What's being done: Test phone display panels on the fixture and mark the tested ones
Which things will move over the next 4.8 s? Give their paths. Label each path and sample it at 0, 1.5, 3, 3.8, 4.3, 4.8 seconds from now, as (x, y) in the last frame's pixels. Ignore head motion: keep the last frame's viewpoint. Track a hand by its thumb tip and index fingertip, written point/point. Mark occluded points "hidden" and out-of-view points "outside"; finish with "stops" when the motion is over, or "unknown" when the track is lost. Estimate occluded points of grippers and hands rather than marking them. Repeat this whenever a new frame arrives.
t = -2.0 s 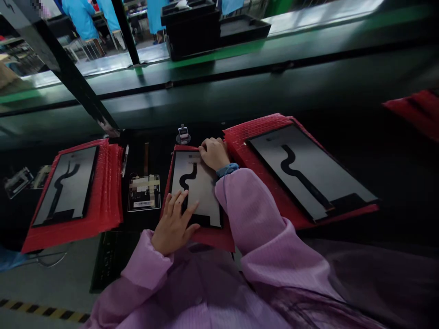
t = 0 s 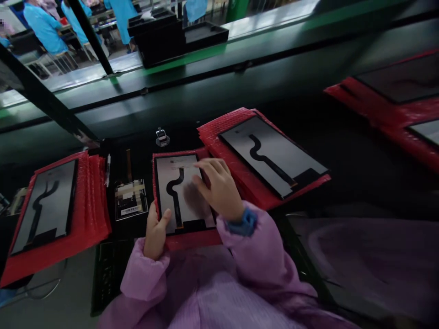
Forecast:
display panel with black flex cable: (182, 193) (227, 189) (259, 150) stops
red bubble-wrap sleeve: (185, 201) (207, 176) (263, 156) stops
orange test ribbon cable: (129, 164) (129, 164) (129, 164) (129, 164) (136, 158) (133, 158)
left hand: (169, 205)/(164, 195) (208, 224)/(202, 211) (169, 223)/(164, 198) (163, 201)/(170, 193) (143, 165)/(135, 152) (142, 164)/(132, 154)
right hand: (195, 172)/(192, 166) (267, 222)/(266, 201) (207, 201)/(217, 198) (179, 178)/(178, 167) (176, 185)/(175, 174) (177, 191)/(171, 166)

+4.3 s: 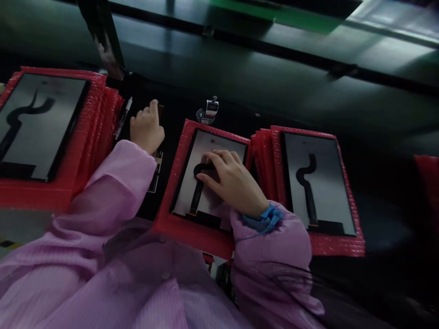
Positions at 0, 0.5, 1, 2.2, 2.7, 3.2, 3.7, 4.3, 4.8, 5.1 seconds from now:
orange test ribbon cable: (161, 113) (157, 111) (152, 109) (173, 106) (182, 137) (186, 156) (187, 160) stops
left hand: (164, 127)/(162, 104) (164, 125)/(157, 105) (159, 113)/(144, 86) (176, 103)/(176, 114) (184, 133)/(181, 143) (184, 154)/(179, 161) (182, 159)/(178, 167) (183, 161)/(176, 168) (185, 160)/(179, 168) (185, 160)/(180, 169)
right hand: (198, 173)/(201, 159) (194, 179)/(202, 148) (195, 177)/(204, 141) (204, 166)/(229, 130) (204, 163)/(195, 176) (192, 166)/(193, 176) stops

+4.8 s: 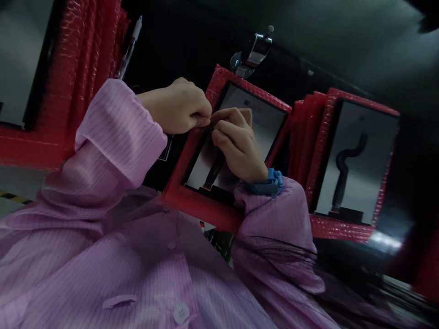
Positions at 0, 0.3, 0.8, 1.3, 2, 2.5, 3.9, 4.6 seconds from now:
orange test ribbon cable: (208, 123) (208, 124) hidden hidden hidden hidden (181, 104) (181, 104)
left hand: (204, 122)/(194, 133) (204, 122)/(195, 133) (205, 123)/(194, 133) (204, 123)/(191, 133) (207, 124)/(191, 132) (207, 126)/(192, 135) (161, 154)/(157, 138) (168, 161)/(162, 136)
right hand: (210, 131)/(209, 144) (213, 130)/(211, 143) (210, 130)/(210, 145) (210, 132)/(206, 144) (209, 132)/(210, 144) (208, 132)/(207, 145) (256, 104)/(239, 110) (283, 176)/(273, 166)

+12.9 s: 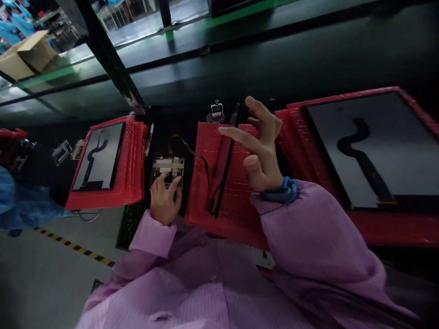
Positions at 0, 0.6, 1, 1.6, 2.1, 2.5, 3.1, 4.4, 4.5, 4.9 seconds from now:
display panel with black flex cable: (227, 155) (232, 163) (256, 171) (234, 168) stops
orange test ribbon cable: (176, 140) (176, 140) (176, 140) (176, 140) (185, 157) (194, 160) hidden (169, 138) stops
blue marker pen: hidden hidden hidden hidden hidden hidden hidden (279, 152) (280, 152) (282, 206)
left hand: (177, 186)/(180, 177) (187, 194)/(185, 176) (195, 205)/(200, 184) (193, 203)/(195, 180) (183, 149)/(186, 146) (195, 159)/(193, 164) (195, 159)/(193, 164) (150, 271)/(191, 251) (168, 246)/(207, 220) (237, 232)/(236, 205)
right hand: (249, 162)/(217, 131) (250, 156)/(235, 138) (278, 179)/(281, 161) (253, 175)/(257, 161) (191, 155)/(193, 162) (199, 164)/(199, 165) (195, 163)/(199, 166) (287, 167)/(288, 164) (286, 166)/(288, 163) (253, 207)/(256, 204)

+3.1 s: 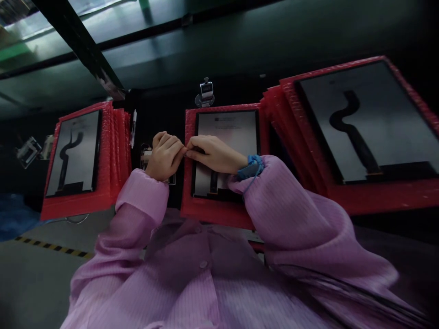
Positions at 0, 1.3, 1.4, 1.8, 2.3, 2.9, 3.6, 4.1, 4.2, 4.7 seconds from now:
blue marker pen: hidden (270, 133) (271, 133) (285, 191) (269, 187) (255, 184) (252, 215) (241, 229) (239, 231) (187, 183)
blue pen cap: hidden hidden hidden (234, 205) (203, 248) (186, 218) (203, 225) (203, 239) (204, 245) (177, 206)
left hand: (185, 148)/(183, 153) (151, 311)/(205, 278) (171, 265)/(216, 225) (241, 224)/(234, 195) (206, 246)/(194, 259) (197, 221)/(200, 214) (206, 225)/(217, 221) (208, 243)/(207, 208) (208, 252)/(204, 213) (180, 208)/(182, 190)
right hand: (186, 153)/(190, 155) (279, 149)/(279, 145) (278, 147)/(278, 144) (255, 195)/(256, 191) unknown

